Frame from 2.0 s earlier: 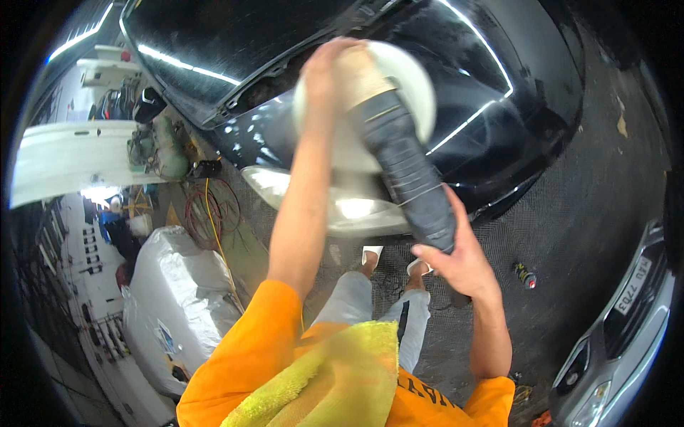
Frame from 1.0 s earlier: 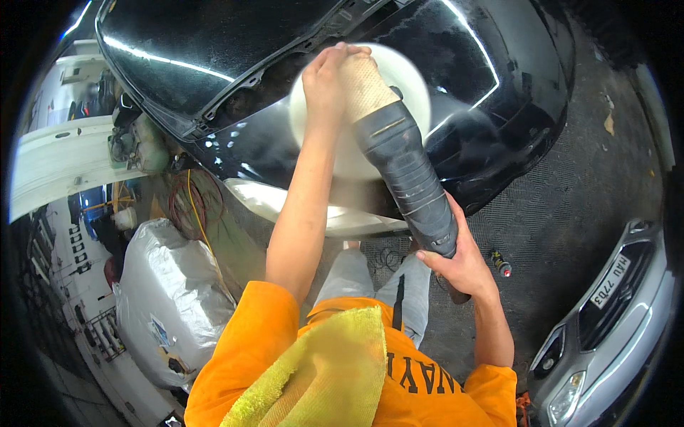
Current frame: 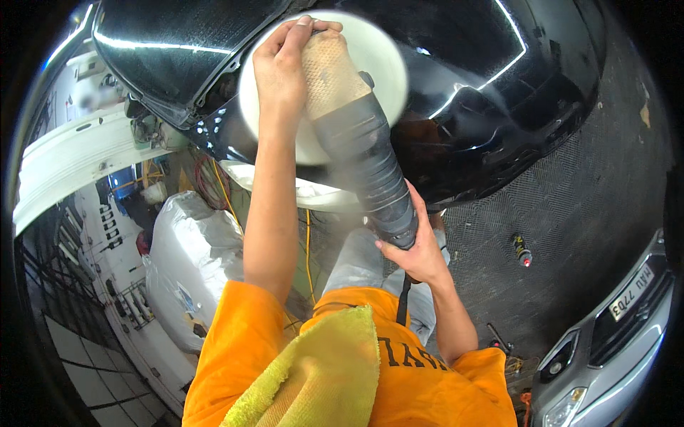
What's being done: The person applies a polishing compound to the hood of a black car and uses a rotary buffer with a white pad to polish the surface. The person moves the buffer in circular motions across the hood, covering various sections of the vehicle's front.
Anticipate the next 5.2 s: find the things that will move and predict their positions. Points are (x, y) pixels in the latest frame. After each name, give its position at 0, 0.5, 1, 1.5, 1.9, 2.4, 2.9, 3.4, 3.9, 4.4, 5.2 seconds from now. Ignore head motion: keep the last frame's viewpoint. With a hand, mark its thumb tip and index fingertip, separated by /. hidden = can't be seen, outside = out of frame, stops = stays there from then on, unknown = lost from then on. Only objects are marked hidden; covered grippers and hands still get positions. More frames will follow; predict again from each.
rotary buffer with white pad: (351, 130) (277, 193) (357, 165) (352, 169) (288, 208) (351, 145) (250, 204) (410, 213) (306, 207) (332, 189) (355, 211)
left hand: (301, 24)/(321, 28) (198, 138)/(211, 132) (275, 82)/(293, 82) (273, 83)/(291, 82) (212, 165)/(219, 161) (287, 48)/(309, 49) (190, 153)/(199, 149) (451, 157)/(454, 161) (284, 139)/(299, 130) (299, 91)/(321, 91) (292, 135)/(312, 136)
right hand: (380, 245)/(404, 183) (338, 267)/(340, 207) (402, 271)/(418, 209) (391, 272)/(408, 212) (359, 284)/(355, 227) (380, 258)/(408, 198) (296, 274)/(303, 227) (366, 275)/(400, 250) (309, 273)/(338, 239) (331, 273)/(363, 230) (373, 290)/(392, 242)

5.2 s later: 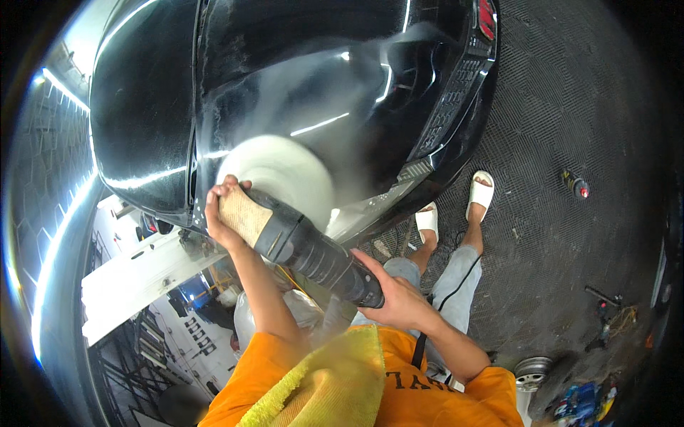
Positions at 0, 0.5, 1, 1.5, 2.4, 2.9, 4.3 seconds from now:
rotary buffer with white pad: (290, 232) (327, 157) (335, 159) (358, 229) (318, 257) (375, 245) (285, 180)
left hand: (208, 195)/(222, 188) (230, 111)/(253, 100) (241, 114)/(261, 103) (283, 201)/(303, 194) (263, 220)/(282, 217) (367, 202)/(381, 203) (212, 125)/(228, 121)
right hand: (365, 308)/(362, 248) (420, 260)/(416, 184) (434, 261)/(425, 185) (442, 295)/(430, 239) (373, 313)/(376, 268) (386, 310)/(401, 277) (369, 263)/(374, 210)

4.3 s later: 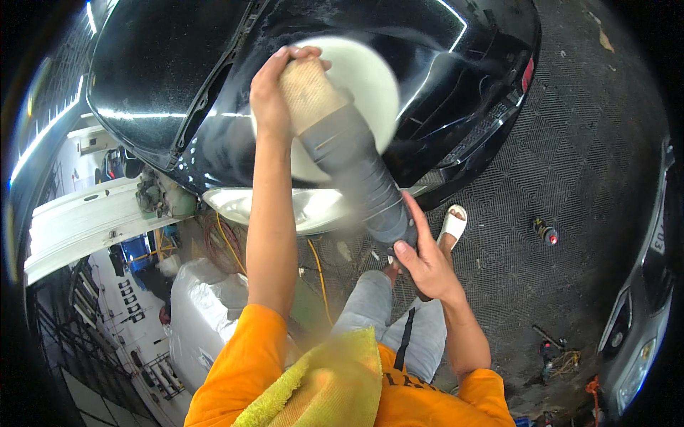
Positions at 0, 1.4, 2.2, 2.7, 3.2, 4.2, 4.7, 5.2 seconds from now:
rotary buffer with white pad: (340, 139) (301, 122) (246, 212) (280, 133) (287, 132) (291, 191) (343, 141) (302, 228)
left hand: (280, 53)/(300, 57) (227, 53)/(244, 50) (175, 184)/(181, 180) (205, 79)/(221, 74) (213, 72)/(232, 67) (208, 148)/(221, 143) (267, 67)/(292, 65) (218, 199)/(234, 195)
right hand: (395, 247)/(406, 198) (360, 229)/(375, 168) (309, 273)/(308, 223) (349, 231)/(359, 177) (351, 239)/(364, 180) (367, 275)/(368, 223) (404, 253)/(410, 203) (381, 297)/(373, 247)

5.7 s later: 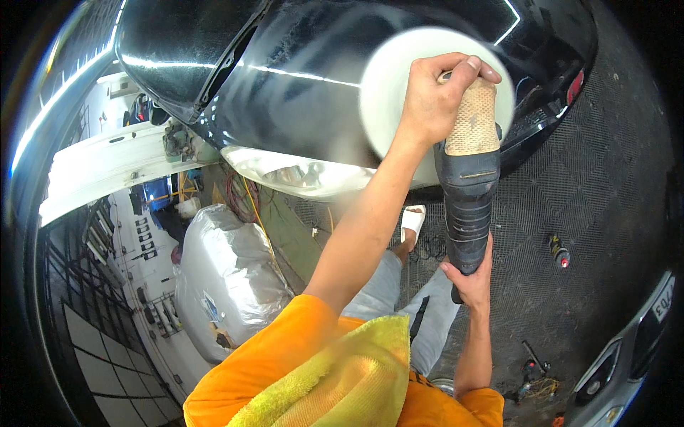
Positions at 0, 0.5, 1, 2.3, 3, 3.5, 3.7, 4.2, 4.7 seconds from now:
rotary buffer with white pad: (465, 165) (334, 212) (413, 156) (445, 131) (329, 184) (381, 116) (387, 109) (360, 122) (305, 144)
left hand: (468, 62)/(482, 79) (268, 146)/(290, 148) (357, 46)/(379, 51) (391, 18)/(422, 28) (242, 134)/(257, 133) (297, 23)/(325, 23) (306, 14)/(336, 15) (275, 34)/(297, 34) (223, 84)/(236, 84)
right hand: (438, 267)/(476, 221) (370, 295)/(388, 240) (418, 278)/(457, 217) (444, 252)/(481, 192) (389, 274)/(396, 223) (419, 235)/(437, 185) (424, 229)/(442, 179) (399, 236)/(419, 184) (353, 244)/(371, 191)

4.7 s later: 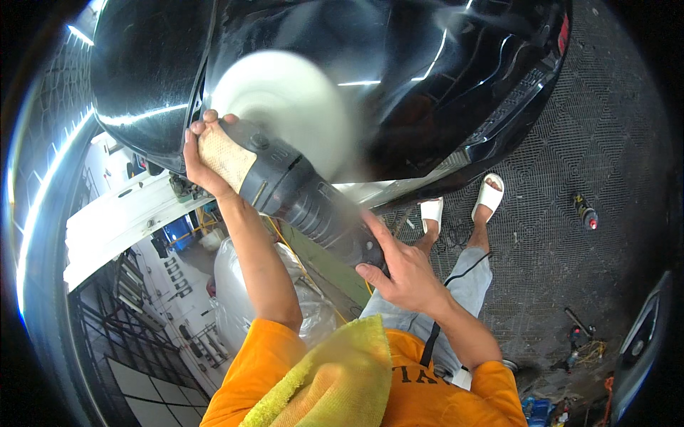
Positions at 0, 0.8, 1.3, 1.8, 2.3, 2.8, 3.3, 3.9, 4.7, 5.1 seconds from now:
rotary buffer with white pad: (285, 177) (415, 162) (287, 187) (228, 205) (352, 163) (338, 182) (250, 226) (380, 237) (269, 209) (368, 183)
left hand: (188, 136)/(199, 133) (371, 36)/(406, 47) (214, 115)/(237, 111) (170, 155)/(179, 152) (333, 44)/(368, 50) (322, 70)/(351, 71) (189, 180)/(199, 179) (391, 186)/(407, 189) (210, 133)/(229, 132) (378, 69)/(403, 81)
right hand: (362, 268)/(369, 208) (435, 272)/(458, 213) (345, 276)/(365, 225) (276, 273)/(290, 228) (360, 266)/(390, 224) (359, 273)/(380, 231) (294, 296)/(309, 249) (358, 296)/(386, 267) (313, 281)/(332, 244) (359, 272)/(389, 236)

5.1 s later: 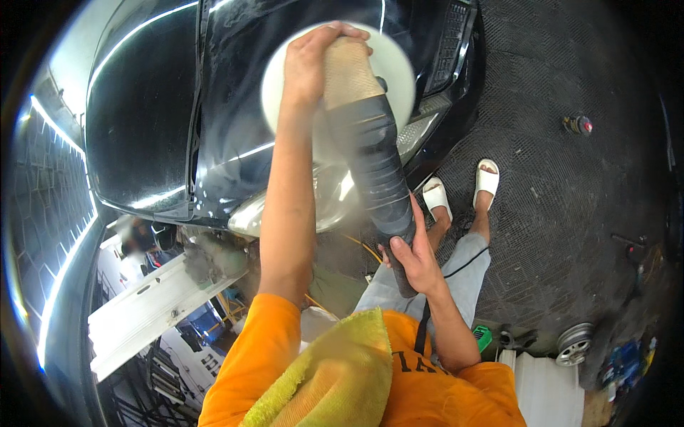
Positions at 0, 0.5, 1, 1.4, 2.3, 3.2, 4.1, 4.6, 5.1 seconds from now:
rotary buffer with white pad: (360, 126) (279, 176) (290, 196) (404, 135) (255, 186) (276, 175) (424, 98) (247, 209) (345, 150)
left hand: (329, 28)/(352, 35) (210, 114)/(228, 108) (221, 135)/(240, 131) (399, 38)/(412, 52) (186, 133)/(197, 129) (226, 135)/(222, 123) (408, 12)/(396, 4) (199, 188)/(200, 180) (295, 82)/(291, 75)
right hand: (390, 240)/(406, 194) (336, 271)/(350, 216) (352, 284)/(360, 231) (412, 249)/(426, 204) (319, 268)/(329, 214) (339, 257)/(351, 204) (453, 192)/(449, 167) (326, 252)/(321, 212) (409, 230)/(412, 198)

